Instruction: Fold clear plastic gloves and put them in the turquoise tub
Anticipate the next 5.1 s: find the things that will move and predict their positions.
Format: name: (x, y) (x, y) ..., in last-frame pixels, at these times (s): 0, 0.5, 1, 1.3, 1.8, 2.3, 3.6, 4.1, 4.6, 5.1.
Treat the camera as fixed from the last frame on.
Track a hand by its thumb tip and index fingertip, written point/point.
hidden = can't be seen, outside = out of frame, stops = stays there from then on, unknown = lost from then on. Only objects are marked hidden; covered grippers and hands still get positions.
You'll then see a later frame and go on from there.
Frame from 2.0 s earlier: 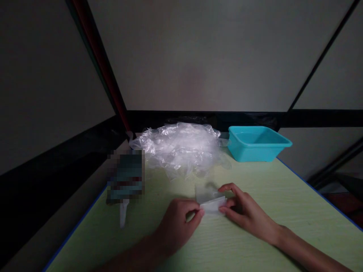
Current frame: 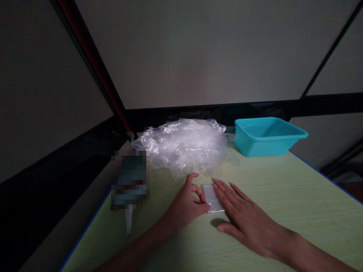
clear plastic glove: (217, 198) (216, 199) (217, 200) (217, 201) (217, 198) (217, 199) (220, 199) (220, 198) (222, 203) (219, 217)
left hand: (209, 209)/(201, 177) (207, 210)/(205, 186) (216, 231)/(221, 196) (217, 235)/(221, 198) (219, 237)/(222, 199) (220, 237)/(221, 200) (209, 222)/(209, 186) (207, 219)/(212, 190) (209, 204)/(206, 213) (213, 203)/(208, 214)
right hand: (219, 228)/(212, 190) (220, 224)/(215, 186) (224, 220)/(213, 190) (222, 220)/(212, 191) (222, 221)/(212, 192) (221, 223)/(213, 191) (234, 219)/(222, 205) (235, 209)/(231, 213) (233, 198)/(236, 196) (224, 210)/(227, 194)

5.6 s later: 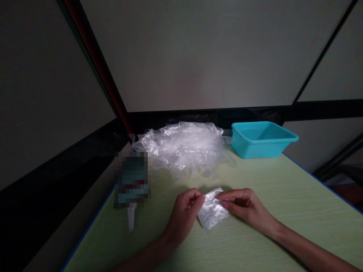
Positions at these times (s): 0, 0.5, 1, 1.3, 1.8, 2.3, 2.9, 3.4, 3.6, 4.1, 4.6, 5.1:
clear plastic glove: (213, 209) (215, 199) (215, 199) (225, 183) (268, 155) (283, 155) (286, 137) (270, 151) (272, 150) (271, 159) (268, 161) (266, 163)
turquoise plastic tub: (263, 140) (263, 140) (263, 140) (263, 140) (263, 140) (269, 142) (280, 147) (294, 154) (291, 154) (293, 154) (295, 157) (294, 159)
left hand: (207, 197)/(202, 208) (209, 203)/(210, 203) (208, 200)/(210, 202) (214, 205)/(214, 197) (243, 139)/(241, 139) unknown
right hand: (222, 204)/(216, 199) (223, 198)/(217, 188) (223, 198)/(216, 184) (233, 183)/(227, 178) (276, 151)/(269, 147) (293, 153)/(283, 150) (295, 134)/(281, 129) (273, 147)/(270, 145) (277, 145)/(278, 148) (290, 157)/(272, 158) (278, 159)/(274, 152) (283, 160)/(277, 155)

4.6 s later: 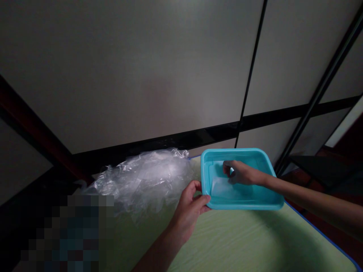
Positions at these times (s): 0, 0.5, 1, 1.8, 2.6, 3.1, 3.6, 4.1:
clear plastic glove: (224, 184) (223, 186) (222, 183) (220, 183) (221, 184) (220, 183) (219, 183) (218, 169)
turquoise plastic tub: (241, 179) (240, 180) (244, 182) (241, 181) (243, 181) (241, 177) (238, 175) (229, 161)
left hand: (212, 196)/(205, 192) (211, 197)/(205, 192) (215, 197)/(207, 193) (214, 199)/(207, 194) (215, 199)/(208, 194) (215, 193)/(209, 189) (214, 192)/(208, 188) (213, 171)/(207, 168)
right hand: (231, 180)/(227, 175) (235, 180)/(230, 177) (233, 184)/(228, 177) (225, 177)/(218, 177) (225, 177)/(221, 178) (230, 177)/(226, 181) (231, 173)/(223, 173) (228, 165)/(229, 169)

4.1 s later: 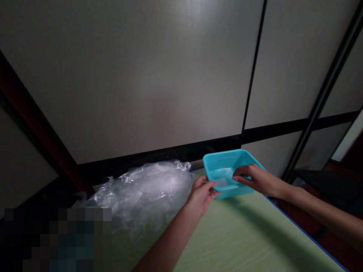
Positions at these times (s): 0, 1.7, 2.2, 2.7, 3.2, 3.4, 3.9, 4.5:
clear plastic glove: hidden hidden hidden (153, 218) (188, 222) (189, 227) (179, 244) (179, 249)
right hand: (232, 177)/(233, 182) (169, 212)/(170, 192) (173, 219)/(172, 199) (164, 223)/(163, 198) (205, 213)/(202, 199) (207, 215)/(205, 206) (200, 245)/(190, 231) (194, 262)/(184, 236)

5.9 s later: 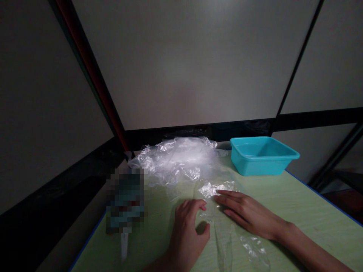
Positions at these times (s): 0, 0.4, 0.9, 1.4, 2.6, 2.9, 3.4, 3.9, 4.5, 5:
clear plastic glove: (218, 213) (218, 219) (220, 222) (221, 223) (225, 225) (224, 225) (225, 223) (226, 224) (233, 223) (233, 223)
left hand: (201, 225)/(207, 210) (205, 228)/(212, 218) (197, 217)/(206, 217) (197, 221)/(207, 207) (207, 222)/(211, 202) (215, 229)/(208, 200) (214, 232)/(207, 200) (198, 206)/(195, 187) (227, 264)/(220, 214) (230, 271)/(220, 216)
right hand: (226, 213)/(213, 202) (224, 216)/(210, 206) (222, 219)/(209, 210) (224, 219)/(209, 209) (222, 228)/(213, 195) (214, 236)/(206, 199) (233, 212)/(225, 186) (232, 208)/(229, 181) (224, 240)/(210, 204) unknown

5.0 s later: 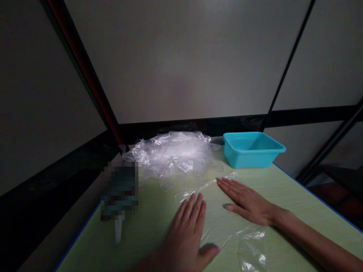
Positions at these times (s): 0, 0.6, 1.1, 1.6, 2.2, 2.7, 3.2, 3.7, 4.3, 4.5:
left hand: (215, 252)/(210, 205) outside/(256, 249) outside outside outside outside outside outside/(258, 266) outside/(250, 256) outside/(246, 244)

